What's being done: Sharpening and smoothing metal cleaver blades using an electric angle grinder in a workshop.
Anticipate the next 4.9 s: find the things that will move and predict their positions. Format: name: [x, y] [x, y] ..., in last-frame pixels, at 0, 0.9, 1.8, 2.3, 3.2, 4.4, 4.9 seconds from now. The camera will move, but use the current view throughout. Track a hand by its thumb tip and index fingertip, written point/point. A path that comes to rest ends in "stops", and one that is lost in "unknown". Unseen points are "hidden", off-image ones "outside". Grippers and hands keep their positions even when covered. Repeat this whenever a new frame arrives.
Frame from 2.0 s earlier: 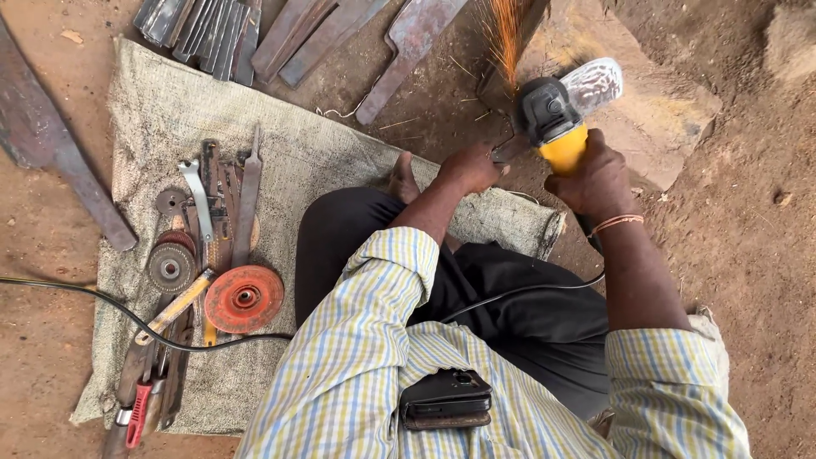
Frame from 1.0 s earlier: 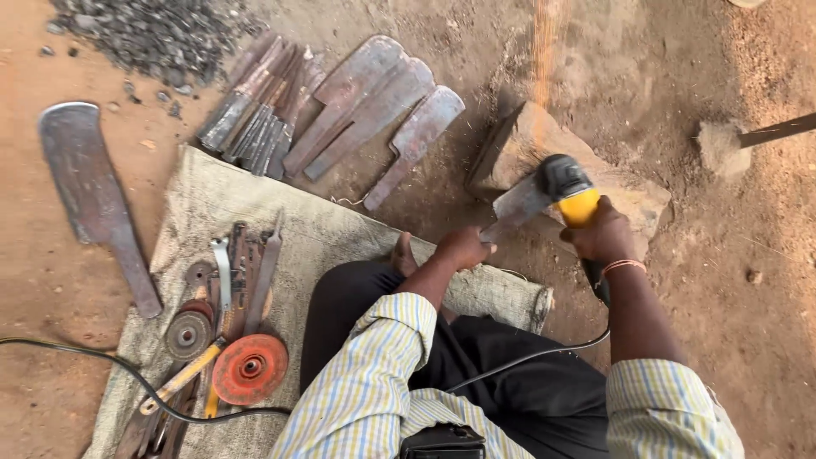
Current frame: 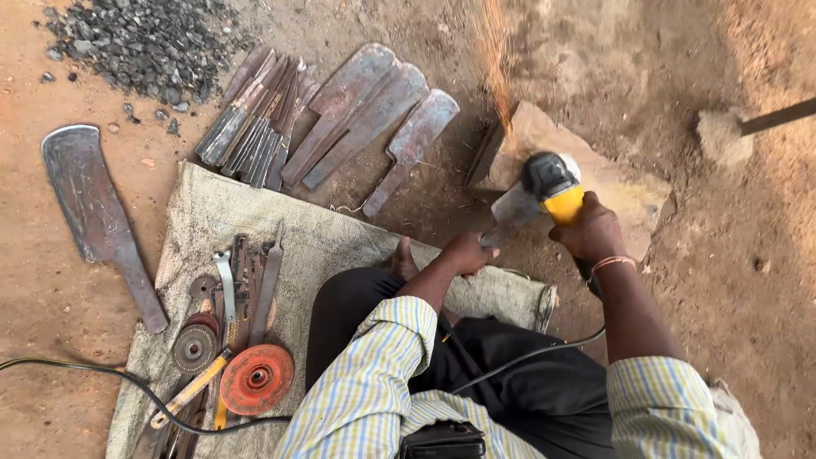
yellow and black angle grinder: [562, 204] [566, 206] [565, 206] [543, 228] [586, 203] [563, 204] [587, 193]
right hand: [554, 233]/[585, 209] [549, 236]/[583, 215] [549, 236]/[583, 208] [534, 258]/[561, 226] [564, 236]/[597, 209] [550, 235]/[575, 208] [566, 223]/[595, 200]

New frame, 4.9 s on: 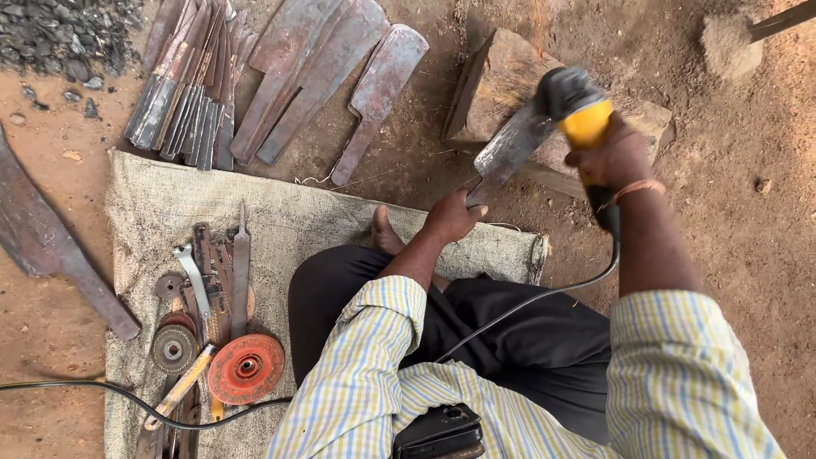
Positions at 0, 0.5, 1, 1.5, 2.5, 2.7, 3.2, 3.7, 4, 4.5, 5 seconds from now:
yellow and black angle grinder: [587, 126] [597, 129] [605, 167] [598, 142] [605, 160] [596, 165] [528, 167] [627, 141] [654, 186] [593, 175] [585, 177]
steel cleaver blade with shiny edge: [509, 148] [508, 145] [504, 141] [502, 142] [502, 140] [499, 139] [493, 145] [501, 139] [510, 125] [466, 132] [461, 137]
left hand: [487, 210]/[469, 197] [485, 210]/[465, 196] [482, 206]/[461, 193] [482, 208]/[457, 191] [478, 206]/[461, 200] [478, 205]/[461, 203] [480, 207]/[462, 197] [472, 201]/[458, 196] [444, 167]/[439, 151] [390, 145]/[391, 129] [395, 151]/[384, 131]
right hand: [564, 163]/[596, 132] [573, 165]/[601, 139] [580, 190]/[602, 169] [570, 179]/[599, 157] [585, 186]/[599, 169] [574, 191]/[592, 165] [530, 201]/[549, 162] [611, 159]/[609, 140] [626, 195]/[641, 171] [579, 196]/[597, 167] [569, 199]/[590, 170]

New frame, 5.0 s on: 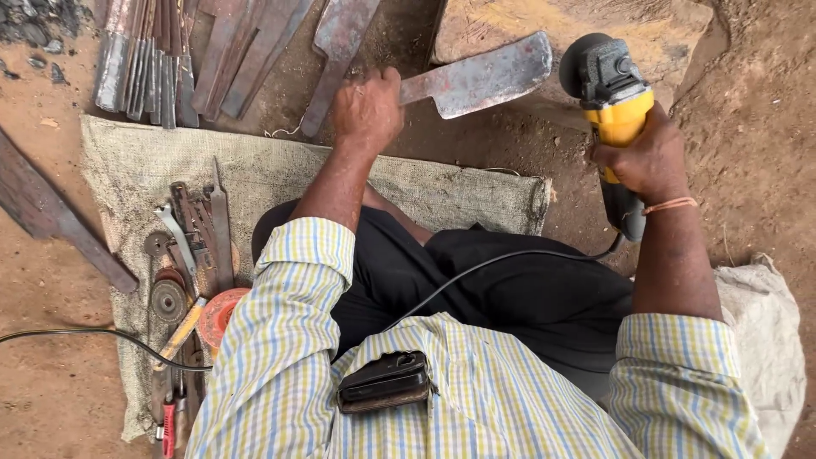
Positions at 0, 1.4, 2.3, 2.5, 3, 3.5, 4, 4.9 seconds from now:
yellow and black angle grinder: [618, 122] [591, 115] [599, 114] [597, 116] [597, 115] [587, 115] [595, 105] [597, 101]
steel cleaver blade with shiny edge: [467, 83] [453, 69] [459, 67] [457, 69] [457, 70] [459, 68] stops
left hand: [393, 104]/[380, 82] [364, 72]/[371, 68] [366, 78]/[375, 72] [368, 81]/[374, 75] [369, 80]/[376, 73] [370, 84]/[376, 74] [371, 84]/[379, 75] [377, 85]/[383, 74]
right hand: [595, 151]/[627, 114] [572, 146]/[602, 101] [577, 144]/[602, 102] [577, 145]/[602, 102] [574, 147]/[601, 105] [569, 149]/[600, 103] [574, 141]/[602, 100] [580, 139]/[613, 95]

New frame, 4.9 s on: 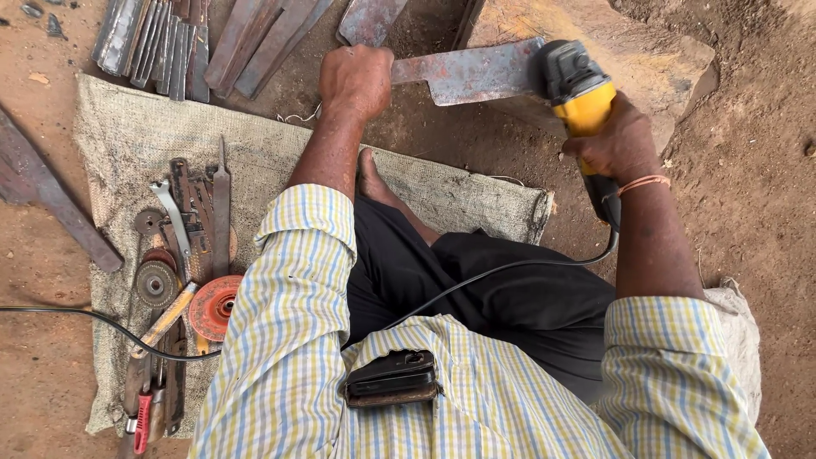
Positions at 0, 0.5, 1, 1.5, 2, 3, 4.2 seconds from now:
yellow and black angle grinder: [585, 113] [575, 114] [582, 112] [582, 124] [569, 127] [575, 122] [563, 124]
right hand: [568, 148]/[599, 109] [563, 149]/[597, 111] [563, 152]/[599, 113] [562, 159]/[601, 121] [555, 162]/[594, 120] [551, 159]/[593, 120] [544, 164]/[582, 122]

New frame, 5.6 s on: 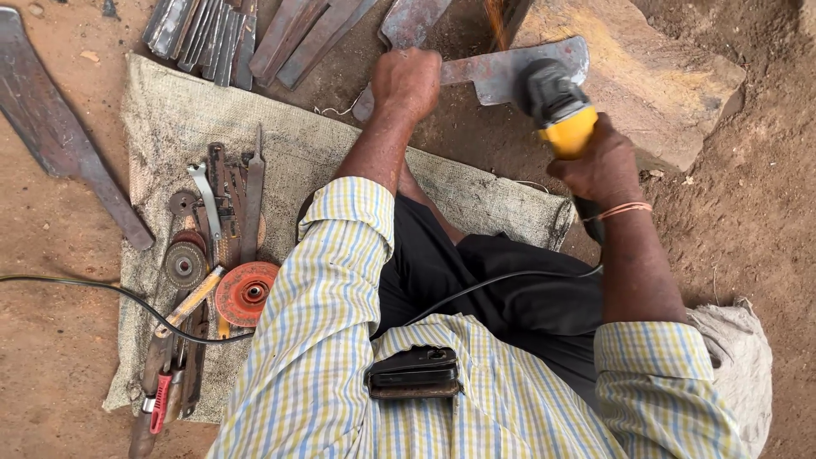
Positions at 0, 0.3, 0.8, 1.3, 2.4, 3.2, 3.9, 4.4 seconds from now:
yellow and black angle grinder: [570, 133] [548, 135] [561, 133] [559, 131] [599, 112] [705, 157] [701, 158] [730, 178]
steel cleaver blade with shiny edge: [500, 75] [492, 75] [493, 78] [493, 76] [492, 70] [538, 53] stops
left hand: [419, 83]/[419, 82] [420, 83]/[422, 82] [424, 85]/[426, 79] [422, 85]/[422, 82] [417, 80]/[415, 70] [630, 249]/[629, 239] [654, 244]/[618, 182] [685, 268]/[646, 208]
right hand: [546, 172]/[581, 131] [538, 173]/[570, 127] [545, 169]/[574, 125] [546, 168]/[581, 126] [570, 154]/[598, 122] [696, 160]/[683, 135] [715, 164]/[687, 121] [777, 219]/[721, 126]

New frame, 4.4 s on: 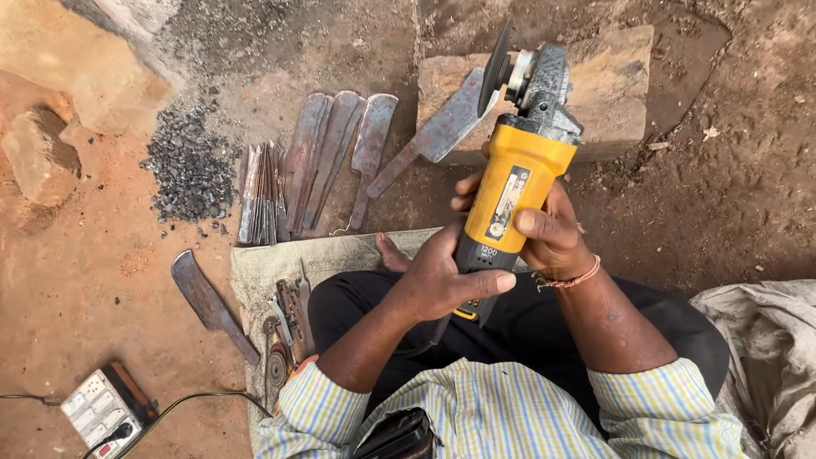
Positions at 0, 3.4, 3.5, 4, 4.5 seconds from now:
yellow and black angle grinder: [516, 185] [560, 380] [562, 377] [499, 221] [491, 215]
left hand: [506, 280]/[498, 231] [492, 413]/[501, 336] [491, 423]/[509, 320] [484, 319]/[477, 229] [479, 289]/[474, 223]
right hand: [519, 214]/[484, 149] outside/[505, 408] [474, 437]/[491, 347] [455, 284]/[468, 230] [444, 264]/[466, 209]

